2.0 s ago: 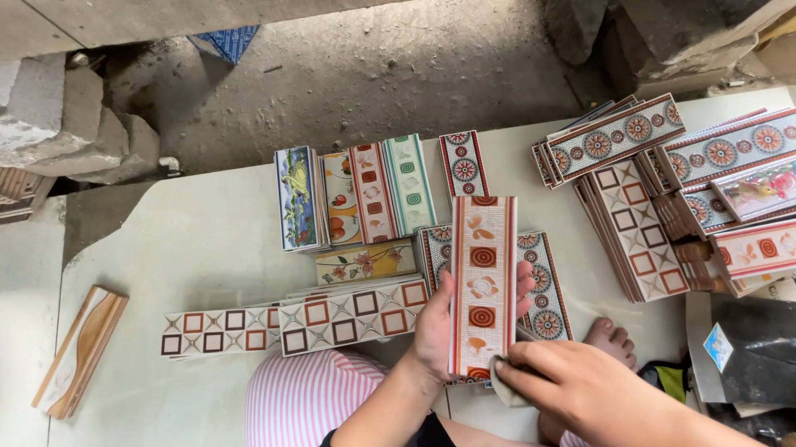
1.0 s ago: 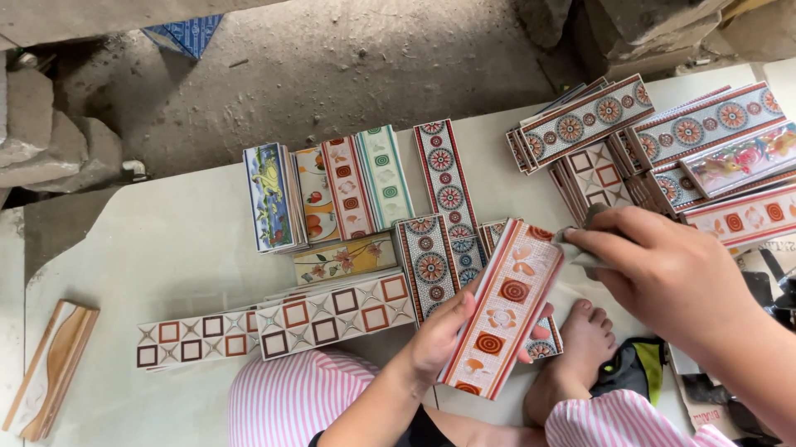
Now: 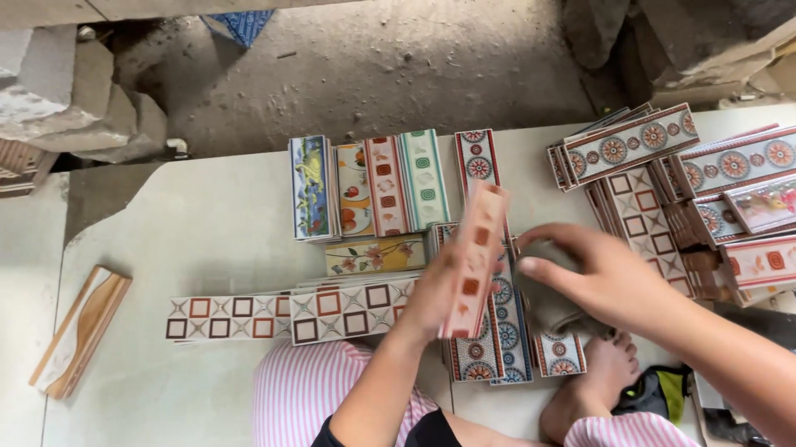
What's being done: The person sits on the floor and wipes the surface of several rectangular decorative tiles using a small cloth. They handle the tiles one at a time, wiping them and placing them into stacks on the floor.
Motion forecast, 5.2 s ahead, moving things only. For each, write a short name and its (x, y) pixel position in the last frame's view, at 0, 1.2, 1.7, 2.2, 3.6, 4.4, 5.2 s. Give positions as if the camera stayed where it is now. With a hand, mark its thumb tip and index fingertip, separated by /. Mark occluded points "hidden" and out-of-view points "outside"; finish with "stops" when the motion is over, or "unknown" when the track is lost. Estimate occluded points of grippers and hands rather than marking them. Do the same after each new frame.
red-bordered tile with orange swirls and leaves: (475, 261) (379, 191) (383, 185) stops
red-bordered tile with orange swirls and leaves: (771, 261) (771, 261) (771, 261) (771, 261) (771, 261) (789, 253) (529, 302)
small grey-green cloth: (555, 293) (409, 267) (395, 268) (393, 262) (788, 327) hidden hidden
left hand: (459, 251)/(490, 231) (376, 220)/(361, 198) (380, 224)/(364, 195) (380, 224)/(364, 193) (428, 248)/(425, 238) (638, 345)/(633, 344) (482, 291)/(559, 295)
right hand: (525, 266)/(521, 261) (394, 231)/(406, 220) (385, 238)/(399, 224) (389, 231)/(400, 218) (787, 258)/(774, 240) (734, 295)/(745, 254) (558, 394)/(519, 352)

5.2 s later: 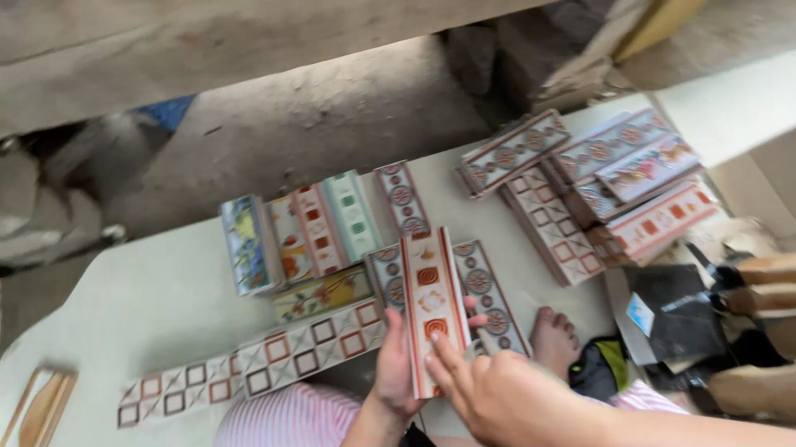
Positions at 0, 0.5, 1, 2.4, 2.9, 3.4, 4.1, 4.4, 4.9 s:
red-bordered tile with orange swirls and leaves: (433, 308) (401, 310) (377, 300) (365, 304) (395, 314) (430, 335) (426, 332) (419, 342) (401, 332)
small grey-green cloth: hidden (396, 271) (378, 334) (445, 381) (406, 368) (425, 284) (423, 338) (452, 268) (431, 289)
left hand: (389, 307)/(461, 296) (366, 317)/(432, 303) (351, 312)/(415, 300) (349, 312)/(375, 274) (358, 318)/(430, 309) (393, 333)/(466, 328) (392, 327)/(449, 338) (384, 337)/(457, 327) (367, 328)/(440, 317)
right hand: (469, 386)/(430, 355) (393, 296)/(394, 238) (384, 365)/(362, 345) (467, 380)/(430, 382) (401, 415)/(393, 343) (445, 301)/(429, 282) (451, 357)/(418, 338) (472, 285)/(445, 274) (453, 301)/(432, 291)

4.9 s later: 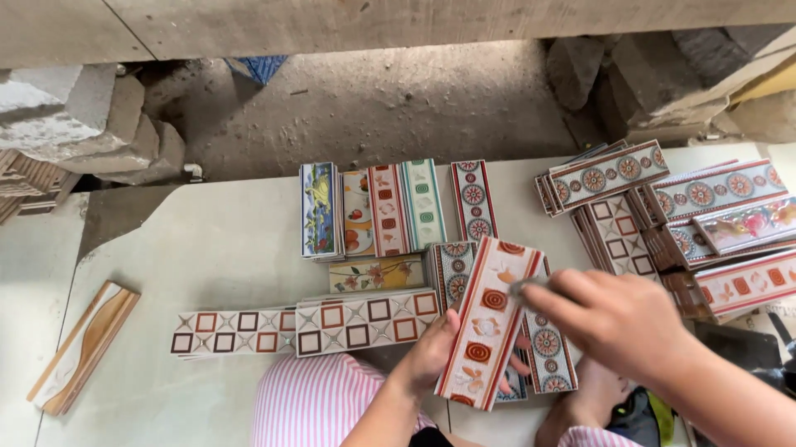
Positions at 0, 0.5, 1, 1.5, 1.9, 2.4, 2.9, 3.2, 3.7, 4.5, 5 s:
red-bordered tile with orange swirls and leaves: (486, 325) (487, 334) (482, 324) (472, 308) (472, 305) (468, 313) (475, 314) (480, 316) (467, 301) (451, 299) (427, 282)
small grey-green cloth: (527, 291) (551, 264) (509, 312) (480, 363) (487, 341) (512, 264) (492, 307) (496, 314) (469, 385) (444, 375) (480, 346)
left hand: (453, 314)/(520, 320) (453, 317)/(525, 341) (448, 306)/(510, 306) (439, 298)/(499, 305) (438, 298)/(498, 303) (442, 295)/(501, 309) (452, 294)/(496, 297) (456, 294)/(497, 301) (441, 285)/(497, 301) (422, 287)/(478, 297) (398, 278)/(456, 278)
right hand: (547, 307)/(529, 293) (564, 286)/(547, 267) (523, 350)/(504, 318) (511, 390)/(481, 362) (522, 366)/(487, 343) (523, 288)/(508, 263) (499, 335)/(496, 318) (502, 344)/(496, 320) (478, 411)/(466, 389) (471, 401)/(442, 382) (496, 372)/(467, 340)

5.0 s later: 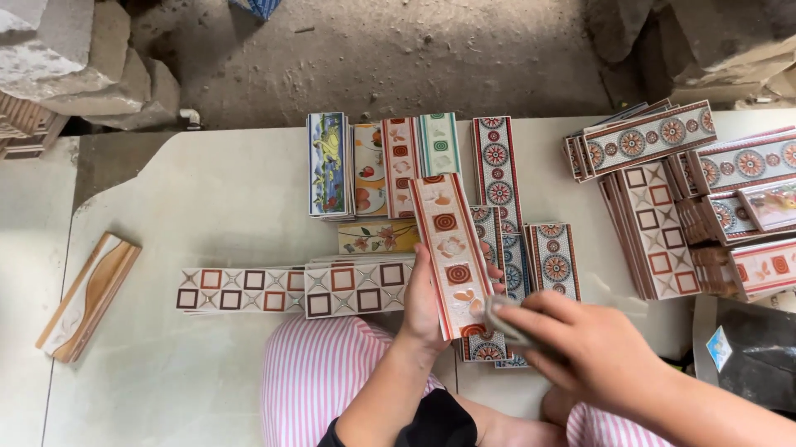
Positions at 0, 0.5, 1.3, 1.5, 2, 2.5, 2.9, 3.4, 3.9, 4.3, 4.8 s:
red-bordered tile with orange swirls and leaves: (451, 251) (467, 264) (459, 262) (457, 257) (473, 263) (521, 294) (541, 317) (499, 280) (505, 282) (523, 301) (512, 289)
small grey-green cloth: (510, 323) (470, 345) (469, 340) (490, 334) (501, 333) (516, 276) (566, 221) (486, 341) (515, 319) (565, 243) (495, 320)
left hand: (420, 245)/(484, 247) (434, 261)/(497, 262) (429, 261)/(490, 257) (424, 257)/(488, 252) (438, 261)/(505, 263) (486, 290)/(545, 297) (507, 305)/(574, 319) (465, 273)/(522, 271) (471, 273)/(521, 272) (493, 286)/(551, 293) (476, 278)/(528, 287)
right hand: (525, 350)/(497, 316) (484, 371)/(467, 346) (493, 367)/(470, 341) (529, 363)/(490, 331) (525, 352)/(503, 342) (542, 310)/(518, 279) (566, 241)/(566, 214) (502, 361)/(492, 351) (547, 337)/(521, 316) (563, 263)/(565, 241) (519, 336)/(515, 326)

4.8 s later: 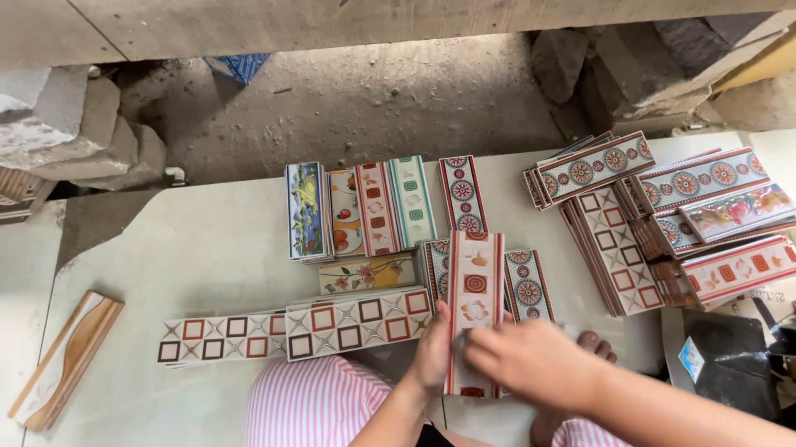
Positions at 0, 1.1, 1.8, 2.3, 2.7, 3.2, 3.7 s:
red-bordered tile with orange swirls and leaves: (475, 312) (491, 324) (501, 303) (498, 309) (490, 323) (487, 334) (464, 340)
small grey-green cloth: (463, 343) (512, 258) (490, 308) (540, 238) (523, 267) (517, 300) (509, 278)
left hand: (440, 303)/(491, 309) (489, 343)/(497, 281) (510, 351)/(505, 291) (512, 358)/(500, 284) (503, 343)/(495, 296) (494, 341)/(491, 308) (431, 324)/(499, 354)
right hand: (486, 356)/(481, 347) (516, 276)/(518, 264) (518, 347)/(486, 317) (548, 261)/(532, 242) (537, 275)/(515, 257) (551, 300)/(508, 289) (537, 294)/(505, 277)

